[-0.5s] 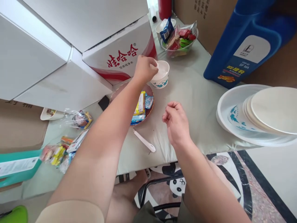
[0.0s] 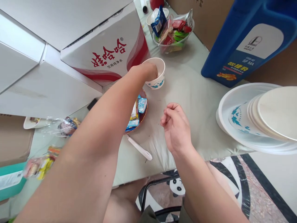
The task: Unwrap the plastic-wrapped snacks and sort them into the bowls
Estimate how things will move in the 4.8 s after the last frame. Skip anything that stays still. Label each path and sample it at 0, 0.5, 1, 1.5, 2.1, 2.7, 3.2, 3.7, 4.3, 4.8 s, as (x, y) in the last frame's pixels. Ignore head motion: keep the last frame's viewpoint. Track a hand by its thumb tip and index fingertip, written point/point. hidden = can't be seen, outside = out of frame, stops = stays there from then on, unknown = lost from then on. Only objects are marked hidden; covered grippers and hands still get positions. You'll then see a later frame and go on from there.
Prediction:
clear plastic wrap sheet: (82, 152) (82, 152) (82, 152) (67, 167) (97, 174) (109, 159) (106, 158) (84, 152) (110, 163) (112, 164)
bunch of light blue snack packets: (83, 153) (83, 153) (83, 153) (67, 168) (97, 177) (107, 161) (104, 160) (83, 153) (109, 164) (111, 165)
white utility knife: (140, 148) (140, 148) (140, 148) (140, 148) (140, 148) (135, 148) (123, 161) (123, 168) (118, 169) (112, 171)
left hand: (151, 82)/(156, 79) (100, 148)/(110, 151) (96, 157)/(89, 150) (69, 171)/(73, 168) (75, 174)/(89, 184) (107, 170)/(110, 154) (95, 163)/(105, 151) (62, 163)/(75, 146) (96, 163)/(107, 149) (101, 159)/(109, 147)
right hand: (167, 110)/(169, 108) (151, 122)/(159, 118) (91, 170)/(96, 163) (94, 167)/(96, 162) (84, 191)/(93, 163) (124, 157)/(126, 150) (120, 176)/(124, 174) (121, 176)/(132, 182) (124, 167)/(124, 155) (120, 170)/(124, 171)

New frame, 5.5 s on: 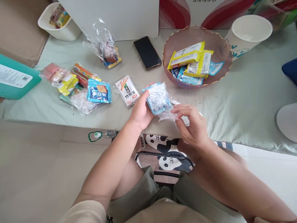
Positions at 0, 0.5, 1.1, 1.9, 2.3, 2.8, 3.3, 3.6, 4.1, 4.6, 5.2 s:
clear plastic wrap sheet: (161, 100) (163, 128) (170, 111) (174, 107) (157, 116) (162, 109) (166, 107) (164, 108) (166, 105) (164, 107) (172, 112)
bunch of light blue snack packets: (158, 98) (162, 118) (169, 110) (167, 117) (166, 120) (172, 119) (178, 124) stops
left hand: (150, 87)/(154, 83) (168, 105)/(172, 102) (172, 114)/(171, 101) (155, 111)/(156, 112) (139, 114)/(137, 119) (155, 95)/(154, 102) (143, 94)/(142, 101) (146, 95)/(144, 102) (152, 100)/(152, 99) (164, 138)/(165, 140) (168, 122)/(161, 126)
right hand: (178, 117)/(176, 120) (173, 114)/(172, 113) (181, 107)/(186, 106) (171, 116)/(159, 110) (178, 123)/(175, 131) (187, 127)/(181, 132) (194, 112)/(201, 95) (191, 109)/(189, 102) (186, 117)/(176, 116) (203, 108)/(192, 100) (170, 120)/(155, 114)

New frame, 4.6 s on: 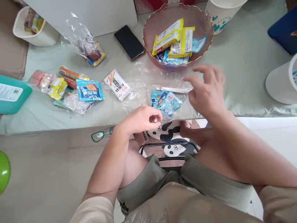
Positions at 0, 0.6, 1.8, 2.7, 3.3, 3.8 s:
clear plastic wrap sheet: (153, 93) (161, 97) (159, 97) (163, 96) (162, 95) (163, 98)
bunch of light blue snack packets: (166, 103) (166, 103) (161, 104) (214, 57) (176, 50) (176, 50)
left hand: (158, 123)/(159, 124) (157, 105)/(152, 111) (151, 104)/(151, 94) (160, 105)/(156, 93) (160, 104)/(156, 93) (151, 94)/(151, 91)
right hand: (191, 87)/(180, 82) (163, 106)/(147, 103) (169, 105)/(149, 101) (204, 65)/(207, 52) (171, 117)/(156, 106) (183, 111)/(178, 114)

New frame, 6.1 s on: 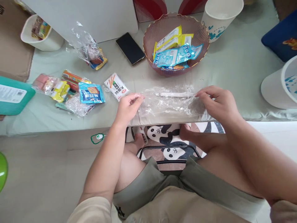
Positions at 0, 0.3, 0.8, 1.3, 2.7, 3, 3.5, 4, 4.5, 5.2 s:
clear plastic wrap sheet: (168, 103) (171, 96) (166, 95) (169, 98) (168, 102) (169, 103) (176, 106) (182, 102) stops
left hand: (143, 97)/(145, 100) (135, 90)/(134, 92) (126, 89)/(127, 90) (137, 94)/(127, 87) (132, 105)/(130, 101) (132, 102)/(129, 100) (151, 116)/(149, 118) (153, 116)/(154, 115) (157, 116)/(155, 119) (152, 118)/(156, 118)
right hand: (200, 93)/(195, 98) (205, 87)/(200, 93) (202, 90)/(198, 94) (199, 90)/(196, 94) (200, 94)/(199, 88) (200, 97)/(201, 91) (178, 120)/(179, 120) (188, 113)/(182, 112) (178, 116)/(177, 115) (184, 124)/(175, 118)

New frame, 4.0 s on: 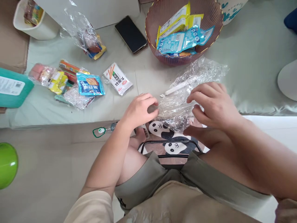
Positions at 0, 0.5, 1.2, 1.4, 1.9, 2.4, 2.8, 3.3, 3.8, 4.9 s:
clear plastic wrap sheet: (187, 94) (188, 93) (187, 92) (187, 92) (194, 103) (200, 91) (207, 75) (192, 91) (192, 98) (187, 94)
left hand: (155, 109)/(156, 108) (159, 109)/(158, 113) (154, 111)/(158, 111) (155, 108)/(158, 109) (172, 113)/(179, 93) (182, 102)/(184, 100) (188, 99)/(183, 101) (181, 95)/(178, 95) (173, 102)/(165, 101) (175, 107)/(177, 103)
right hand: (194, 106)/(186, 105) (182, 110)/(180, 108) (188, 117)/(179, 111) (185, 121)/(175, 117) (211, 121)/(215, 126) (215, 108)/(212, 108) (223, 79)/(221, 87) (210, 91)/(206, 85) (208, 94)/(208, 81) (203, 107)/(195, 106)

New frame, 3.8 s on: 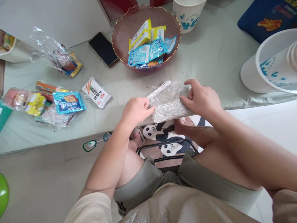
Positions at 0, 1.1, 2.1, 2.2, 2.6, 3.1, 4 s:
clear plastic wrap sheet: (169, 102) (163, 100) (168, 99) (166, 100) (168, 98) (169, 107) (166, 98)
left hand: (152, 108)/(142, 110) (153, 114)/(154, 110) (153, 109)/(155, 106) (156, 110)/(154, 108) (156, 105)/(154, 104) (166, 112)/(164, 106) (166, 110)/(160, 105)
right hand: (183, 97)/(182, 85) (177, 111)/(171, 110) (178, 86)/(181, 79) (178, 89)/(179, 87) (169, 109)/(163, 110) (169, 109)/(169, 106) (164, 107)/(168, 108)

